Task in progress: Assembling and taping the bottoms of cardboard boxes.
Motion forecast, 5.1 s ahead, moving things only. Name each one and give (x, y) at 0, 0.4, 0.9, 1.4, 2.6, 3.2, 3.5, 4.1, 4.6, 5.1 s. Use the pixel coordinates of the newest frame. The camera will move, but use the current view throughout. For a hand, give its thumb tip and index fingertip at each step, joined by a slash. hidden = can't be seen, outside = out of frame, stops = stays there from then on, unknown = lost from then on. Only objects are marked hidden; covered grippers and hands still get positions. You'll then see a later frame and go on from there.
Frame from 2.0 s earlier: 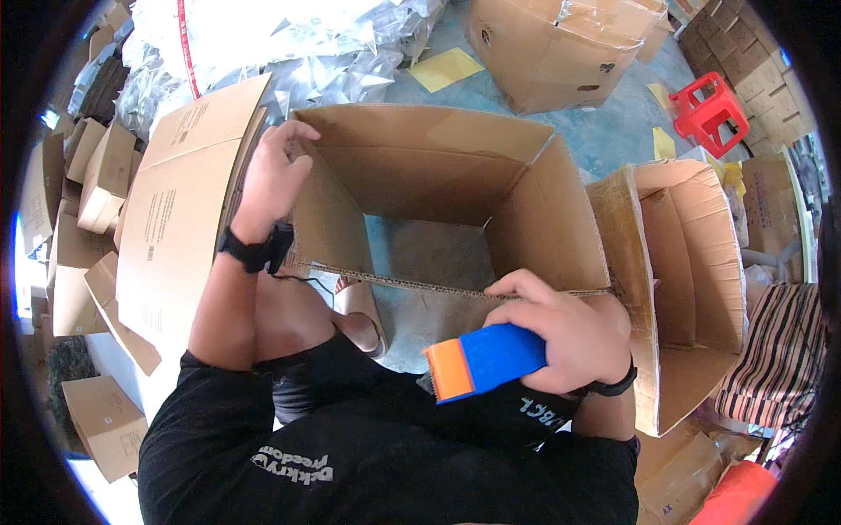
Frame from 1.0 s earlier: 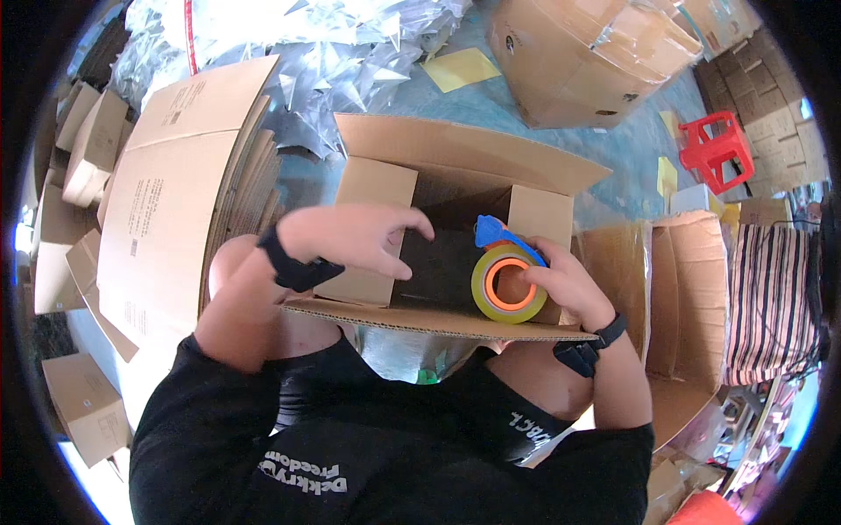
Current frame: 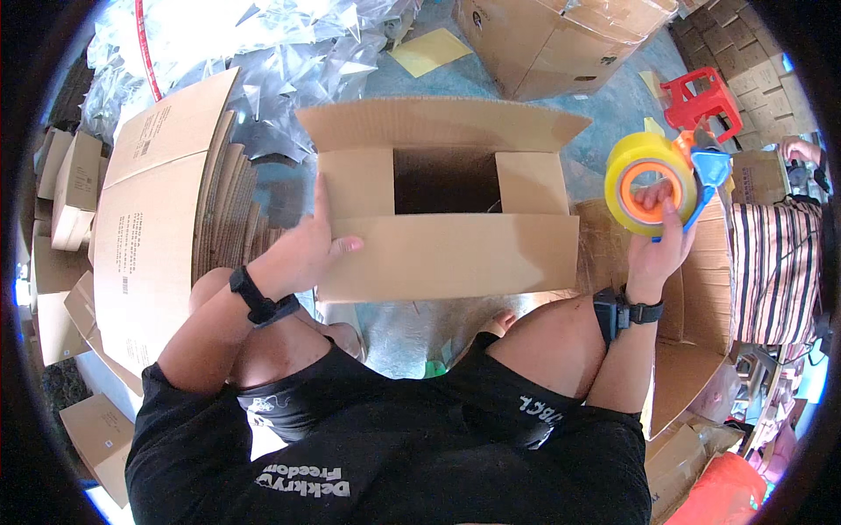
brown cardboard box: (447, 210) (445, 212) (423, 231) (428, 226) (421, 222) (412, 223) (405, 245) (389, 248) stops
blue and orange tape dispenser with yellow roll: (661, 184) (530, 140) (541, 233) (558, 222) (473, 201) (466, 208) (466, 228) (431, 230) (415, 226) (419, 217)
left hand: (349, 241)/(314, 174) (354, 231)/(313, 174) (363, 224)/(300, 171) (358, 202)/(313, 157) (337, 185)/(317, 160) (347, 193)/(331, 193) (377, 202)/(371, 191) (373, 202)/(396, 208) (284, 205)/(298, 214) (275, 195)/(283, 199)
right hand: (655, 202)/(671, 176) (547, 152)/(553, 110) (554, 228)/(543, 208) (574, 225)/(566, 209) (485, 236)/(478, 169) (493, 230)/(469, 167) (494, 248)/(463, 196) (470, 250)/(420, 215) (467, 240)/(401, 213) (462, 226)/(402, 199)

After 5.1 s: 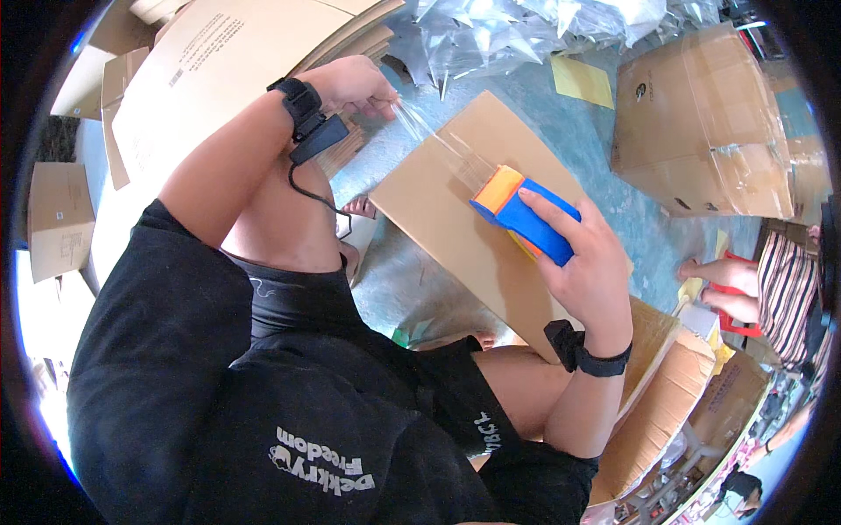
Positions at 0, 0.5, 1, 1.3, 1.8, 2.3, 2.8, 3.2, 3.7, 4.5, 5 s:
brown cardboard box: (486, 217) (498, 215) (514, 215) (514, 208) (522, 219) (518, 215) (521, 213) (532, 219) (529, 211) (544, 191) (576, 194)
blue and orange tape dispenser with yellow roll: (528, 217) (533, 217) (545, 213) (611, 291) (620, 349) (622, 343) (609, 338) (610, 321) (581, 318) (517, 323) (570, 296)
left hand: (398, 96)/(398, 105) (430, 149)/(416, 162) (471, 116)/(447, 132) (466, 103)/(442, 117) (459, 88)/(439, 95) (457, 89)/(438, 93) (467, 97)/(450, 83) (503, 202)/(529, 133) (514, 311)/(585, 284) (487, 125)/(455, 76) (509, 107)/(496, 68)
right hand: (551, 250)/(530, 193) (551, 256)/(538, 201) (562, 255)/(552, 193) (624, 326)/(622, 278) (621, 380)/(632, 344) (626, 372)/(633, 334) (611, 366)/(619, 327) (617, 335)/(616, 301) (582, 316)/(584, 302) (523, 341)/(531, 297) (580, 312)/(592, 275)

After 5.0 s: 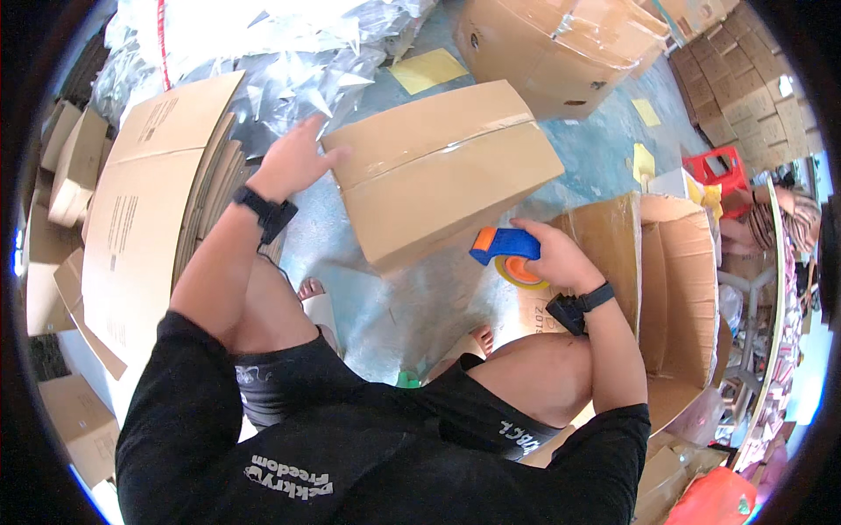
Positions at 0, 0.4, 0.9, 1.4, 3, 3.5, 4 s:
brown cardboard box: (444, 168) (427, 164) (410, 164) (410, 164) (424, 186) (414, 198) (407, 199)
blue and orange tape dispenser with yellow roll: (510, 252) (513, 219) (505, 220) (444, 257) (442, 300) (390, 321) (374, 321)
left hand: (344, 143)/(318, 120) (362, 170)/(311, 186) (396, 209)/(401, 206) (393, 221)/(405, 233) (340, 167)/(328, 166) (330, 208)/(292, 174) (366, 283)/(383, 251)
right hand: (528, 260)/(518, 221) (525, 228)/(537, 179) (533, 245)/(543, 176) (482, 294)/(444, 234) (455, 297)/(442, 274) (403, 326)/(403, 300) (391, 334)/(389, 300)

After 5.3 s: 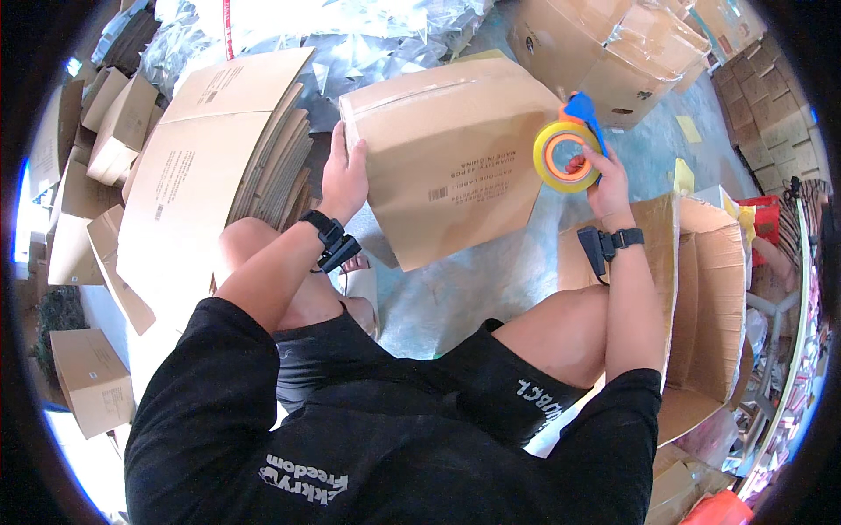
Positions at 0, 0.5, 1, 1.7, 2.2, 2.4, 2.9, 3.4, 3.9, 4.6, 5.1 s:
brown cardboard box: (447, 157) (440, 169) (503, 215) (555, 155) (562, 162) (562, 162) (562, 162) (562, 162) (562, 162) (519, 141) (527, 140)
blue and orange tape dispenser with yellow roll: (572, 144) (571, 235) (549, 291) (558, 232) (538, 248) (543, 253) (581, 291) (609, 302) (588, 299) (473, 253) (470, 260)
left hand: (361, 142)/(341, 124) (313, 133)/(331, 124) (443, 109)/(425, 101) (489, 174)/(487, 138) (505, 188)/(506, 217) (502, 205)/(506, 224) (488, 190)/(490, 203) (443, 152)/(440, 157) (433, 159)/(429, 156) (459, 150)/(425, 113) (484, 222)/(501, 184)
right hand: (585, 146)/(581, 136) (585, 239)/(579, 208) (560, 300)/(554, 274) (564, 241)/(566, 211) (552, 283)/(551, 220) (557, 289)/(555, 227) (595, 319)/(586, 282) (618, 326)/(615, 293) (601, 301)/(590, 272) (484, 245)/(473, 240) (483, 263)/(478, 252)

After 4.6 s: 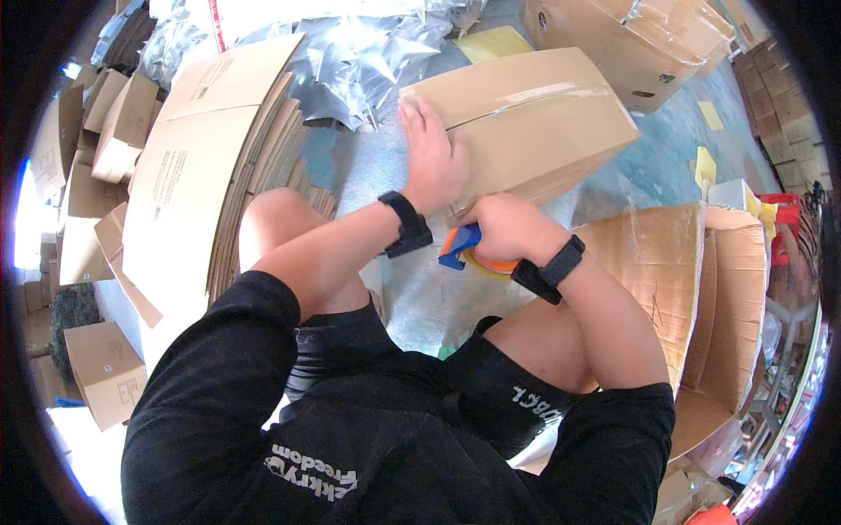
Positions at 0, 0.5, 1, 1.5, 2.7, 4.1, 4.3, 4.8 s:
brown cardboard box: (519, 129) (533, 127) (558, 127) (554, 145) hidden hidden hidden hidden
blue and orange tape dispenser with yellow roll: (473, 249) (473, 254) (491, 250) (529, 234) hidden hidden hidden hidden
left hand: (458, 137)/(420, 98) (485, 215)/(503, 175) (484, 219)/(507, 169) (453, 109)/(443, 114) (305, 451)/(309, 439) (72, 161)/(79, 150) (118, 219)/(129, 226) (176, 232)/(182, 242)
right hand: (485, 241)/(475, 234) (486, 259)/(481, 246) (501, 260)/(502, 240) (538, 240)/(541, 237) (412, 85)/(383, 18) unknown

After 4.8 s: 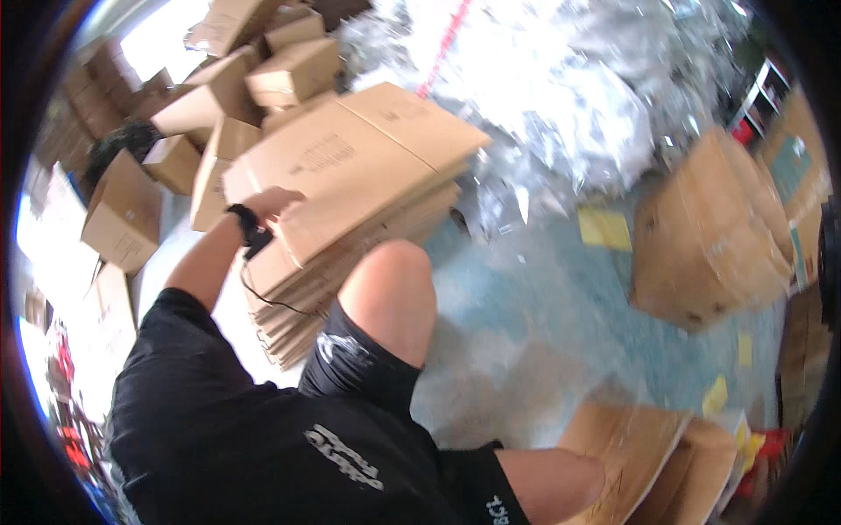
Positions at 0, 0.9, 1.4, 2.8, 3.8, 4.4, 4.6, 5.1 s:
blue and orange tape dispenser with yellow roll: hidden (585, 420) (588, 418) (654, 431) (588, 407) (556, 404) (551, 403) (545, 403)
flattened cardboard box: (342, 164) (350, 155) (358, 115) (553, 291) (552, 320) (538, 344) (546, 340) (542, 351)
left hand: (301, 196)/(295, 206) (302, 199)/(308, 209) (288, 197)/(305, 175) (493, 338)/(498, 332) (496, 282)/(497, 264) (511, 291)/(512, 279) (524, 273)/(516, 263) (513, 280)/(505, 274)

